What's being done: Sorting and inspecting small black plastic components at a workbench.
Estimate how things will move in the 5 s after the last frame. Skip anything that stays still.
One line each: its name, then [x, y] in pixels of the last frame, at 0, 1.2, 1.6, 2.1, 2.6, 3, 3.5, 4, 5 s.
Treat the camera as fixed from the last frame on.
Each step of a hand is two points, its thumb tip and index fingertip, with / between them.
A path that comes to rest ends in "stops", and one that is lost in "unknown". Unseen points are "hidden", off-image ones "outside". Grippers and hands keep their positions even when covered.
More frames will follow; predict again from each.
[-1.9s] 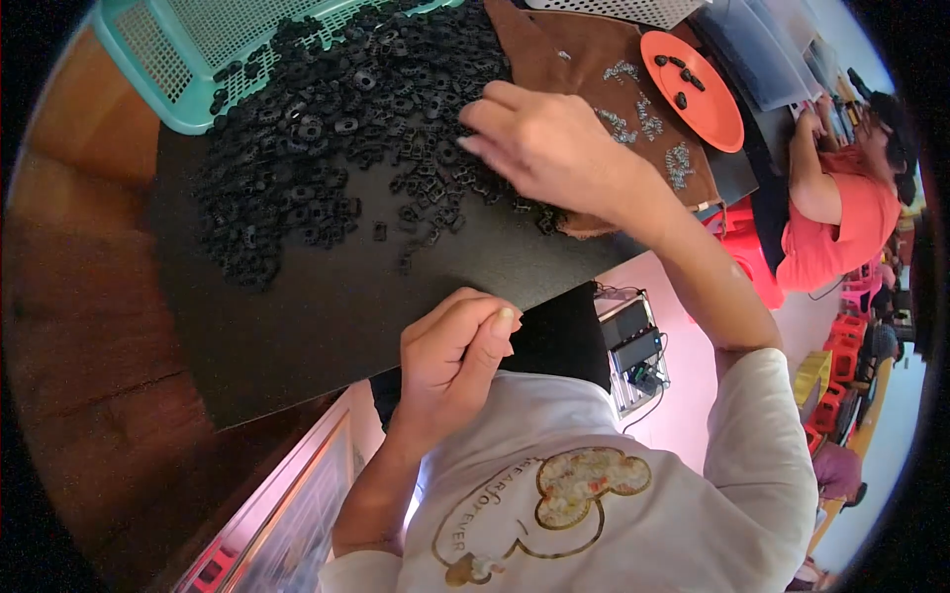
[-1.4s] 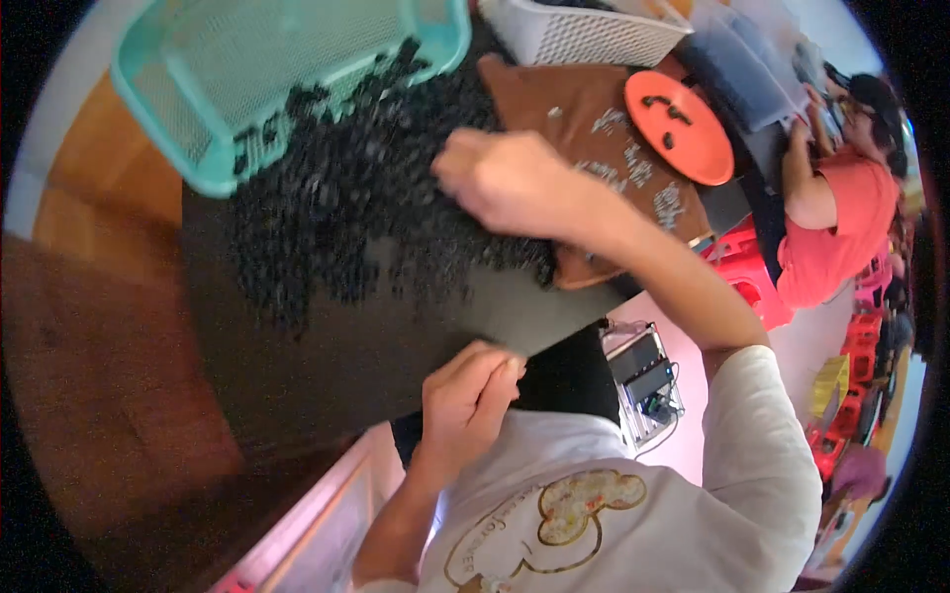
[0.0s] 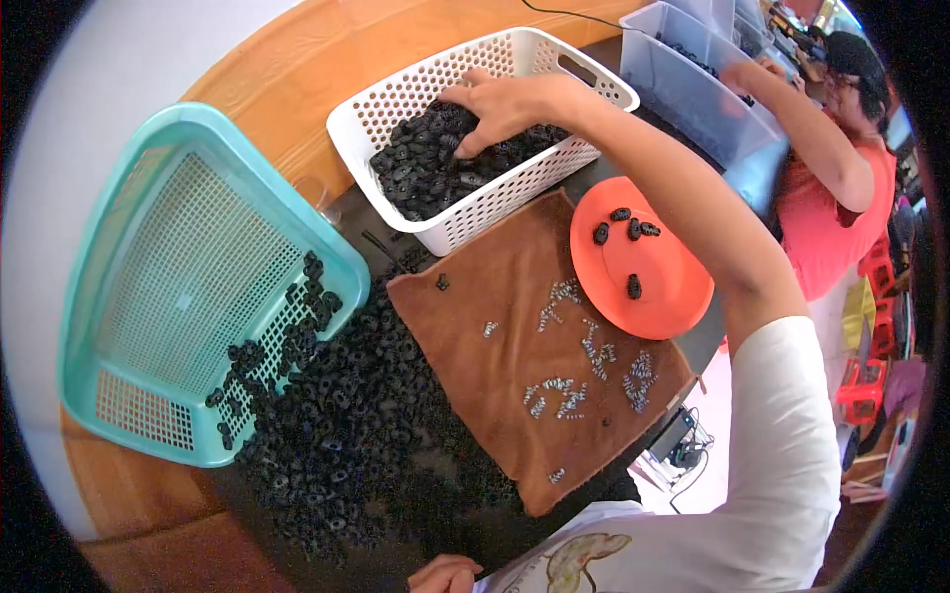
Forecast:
right hand: [467, 153]/[451, 99] [451, 86]/[489, 84] [446, 181]/[426, 144] [530, 81]/[521, 77] [501, 80]/[507, 76] [455, 101]/[455, 95] [469, 74]/[473, 70] [490, 96]/[481, 91] [503, 109]/[489, 110]

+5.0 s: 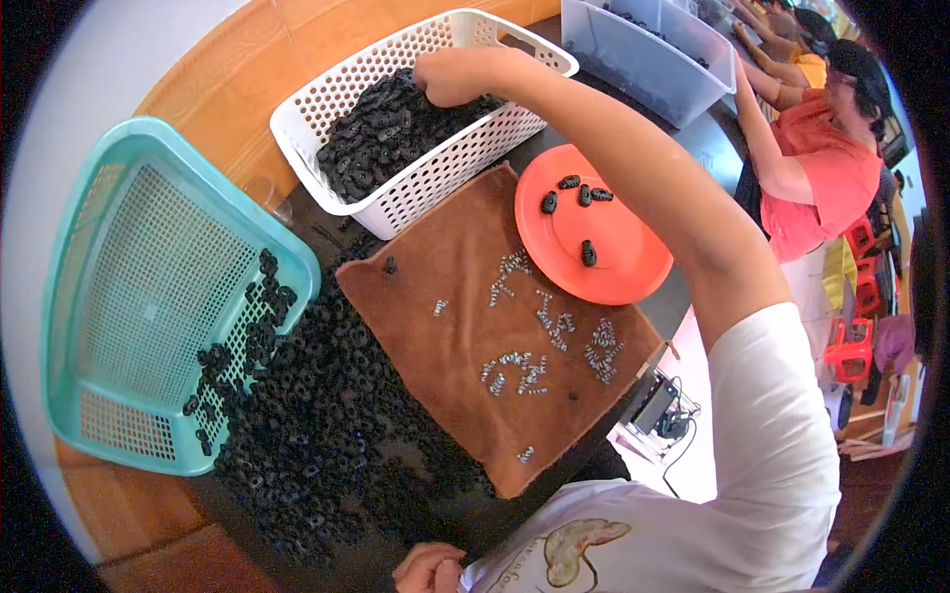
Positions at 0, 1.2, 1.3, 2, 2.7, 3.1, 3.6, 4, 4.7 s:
black plastic cord-lock housing: hidden hidden hidden hidden hidden hidden [440, 575] [461, 570] [491, 562]
left hand: [452, 562]/[458, 555] [446, 554]/[452, 559] [448, 555]/[454, 559] [476, 558]/[472, 559] [475, 553]/[475, 552] [473, 557]/[469, 556] [420, 574]/[454, 550] [462, 581]/[472, 564] [477, 567]/[494, 554]
right hand: [443, 90]/[432, 93] [652, 62]/[572, 90] [651, 147]/[567, 176] [466, 518]/[447, 509] [315, 486]/[295, 481] [344, 521]/[326, 512] [460, 571]/[434, 575] [491, 569]/[461, 578] [532, 546]/[517, 539]

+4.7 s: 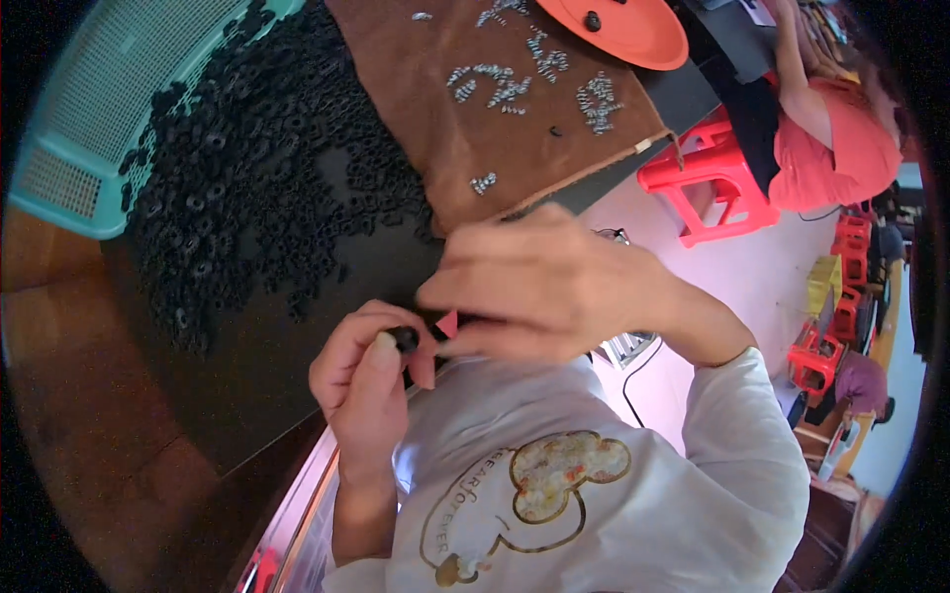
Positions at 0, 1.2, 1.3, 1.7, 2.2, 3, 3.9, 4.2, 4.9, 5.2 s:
black plastic cord-lock housing: [402, 339] [378, 318] [376, 318] [345, 307] [347, 318] [352, 318] [343, 311] [331, 304] [340, 297] [354, 309]
small metal spring: hidden hidden hidden [402, 232] [346, 318] [357, 316] [349, 309] [334, 299] hidden hidden
small black plastic plunger: hidden hidden hidden hidden hidden hidden hidden [325, 221] [335, 292] [352, 299]
left hand: [378, 340]/[410, 329] [359, 315]/[389, 317] [355, 316]/[384, 318] [321, 309]/[362, 307] [322, 329]/[356, 316] [331, 326]/[356, 314] [324, 318]/[351, 308] [312, 313]/[339, 297] [314, 310]/[349, 295] [337, 316]/[372, 305]
right hand: [472, 322]/[451, 288] [533, 125]/[535, 110] [533, 134]/[530, 113] [436, 247]/[438, 225] [362, 310]/[360, 307] [364, 195]/[351, 185] [344, 196]/[322, 184] [344, 233]/[337, 214] [357, 288]/[358, 286] [371, 293]/[375, 290]

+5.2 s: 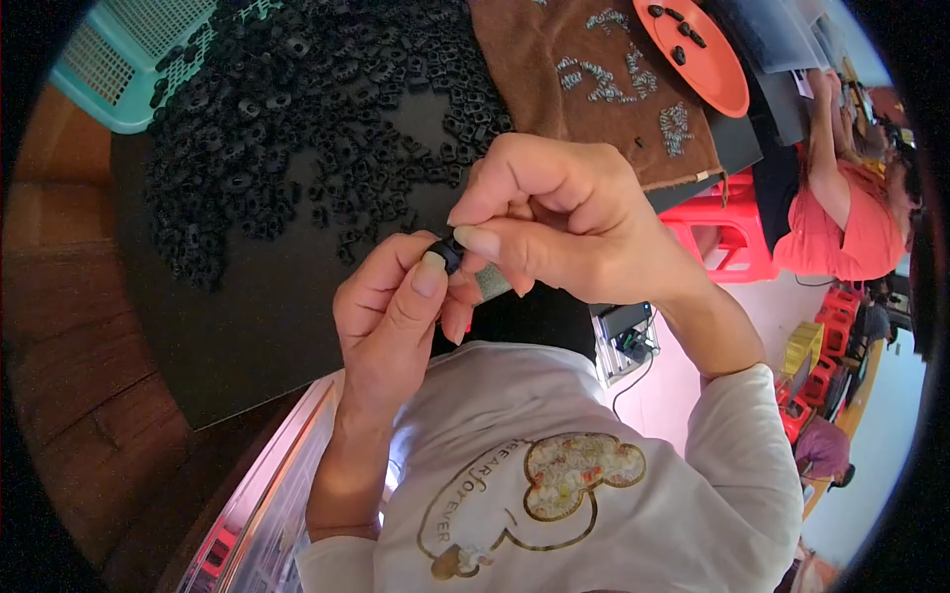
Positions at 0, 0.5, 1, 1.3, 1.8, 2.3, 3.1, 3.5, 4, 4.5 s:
black plastic cord-lock housing: [444, 256] [450, 274] [451, 273] [448, 262] [467, 255] [473, 259] [471, 260] [470, 260] [468, 269] [463, 271]
small black plastic plunger: [453, 243] [460, 261] hidden hidden hidden hidden hidden hidden hidden hidden
left hand: [416, 262]/[455, 259] [432, 269]/[467, 271] [442, 284]/[466, 254] [432, 272]/[461, 251] [451, 264]/[478, 262] [456, 277]/[469, 242] [449, 273]/[465, 271] [460, 264]/[491, 266] [454, 274]/[477, 265] [456, 277]/[480, 283]
right hand: [478, 241]/[483, 239] [485, 266]/[497, 264] [482, 270]/[483, 266] [485, 254]/[468, 247] [497, 301]/[487, 225] [495, 276]/[493, 228] [499, 291]/[493, 262] [589, 181]/[504, 195] [528, 246]/[476, 243] [727, 67]/[568, 103]

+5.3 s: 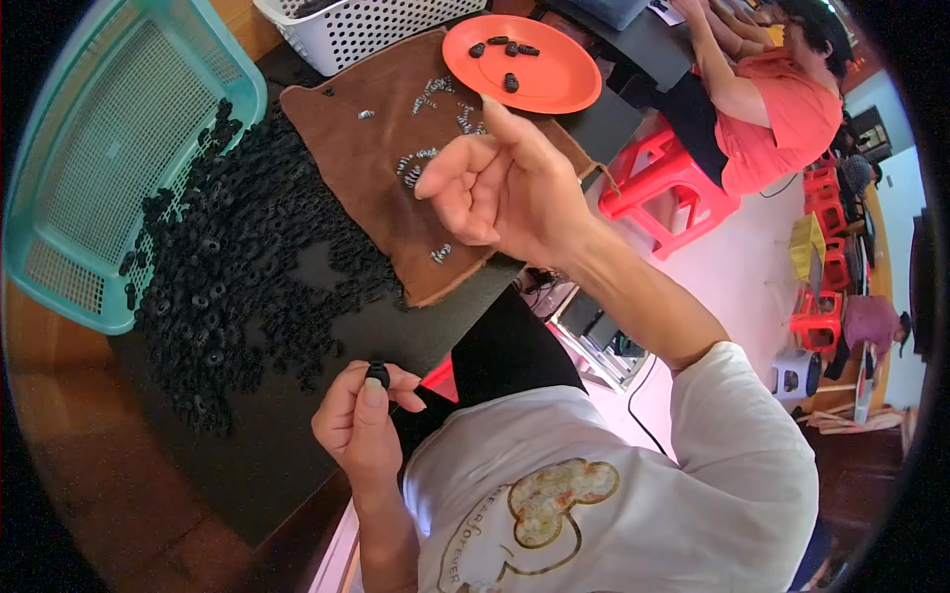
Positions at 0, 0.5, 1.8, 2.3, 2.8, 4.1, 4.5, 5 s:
black plastic cord-lock housing: [377, 375] [368, 379] [358, 379] [354, 377] [370, 376] hidden [518, 73] [518, 73]
left hand: [370, 385]/[390, 374] [367, 387]/[388, 374] [357, 387]/[380, 379] [357, 387]/[376, 379] [363, 387]/[384, 374] [341, 394]/[375, 370] [363, 382]/[401, 375] [419, 379]/[435, 380]
right hand: [505, 94]/[410, 186] [502, 85]/[439, 138] [553, 46]/[467, 63] [534, 49]/[457, 71] [380, 345]/[386, 329] [417, 307]/[426, 263] [542, 80]/[549, 66] [295, 298]/[266, 273]

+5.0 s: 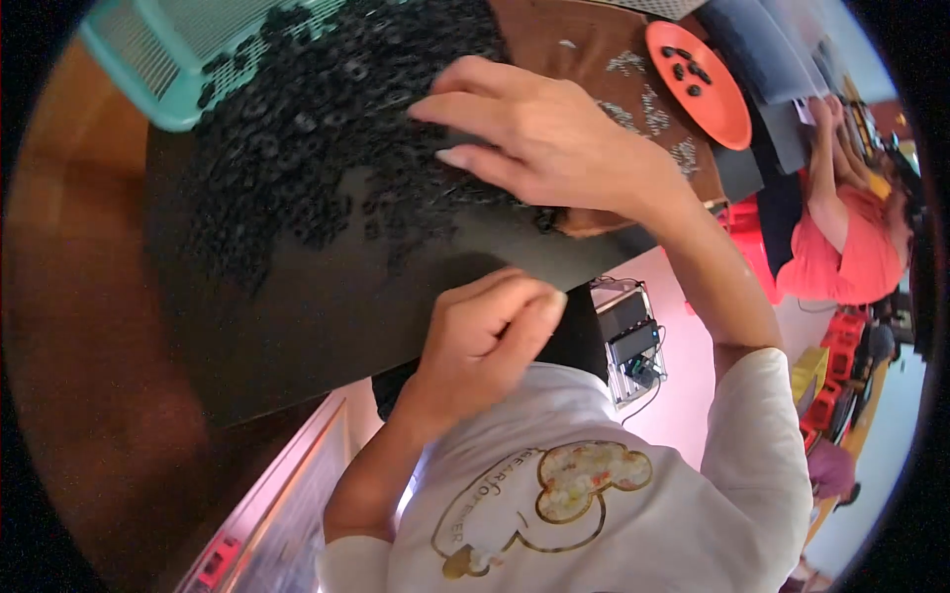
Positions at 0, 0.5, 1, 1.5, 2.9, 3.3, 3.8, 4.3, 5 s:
black plastic cord-lock housing: hidden hidden hidden hidden [512, 282] [544, 287] [524, 280] [518, 281] [505, 263]
left hand: [548, 302]/[553, 311] [529, 332]/[522, 335] [521, 329]/[516, 333] [519, 334]/[516, 335] [499, 299]/[510, 271] [512, 284]/[530, 281] [511, 273]/[526, 285] [505, 274]/[521, 286] [478, 253]/[510, 266]
right hand: [459, 161]/[438, 120] [407, 202]/[381, 166] [365, 236]/[325, 220] [370, 230]/[336, 215] [538, 298]/[534, 245] [564, 310]/[568, 260] [656, 88]/[656, 77] [639, 82]/[634, 68] [529, 241]/[530, 242]

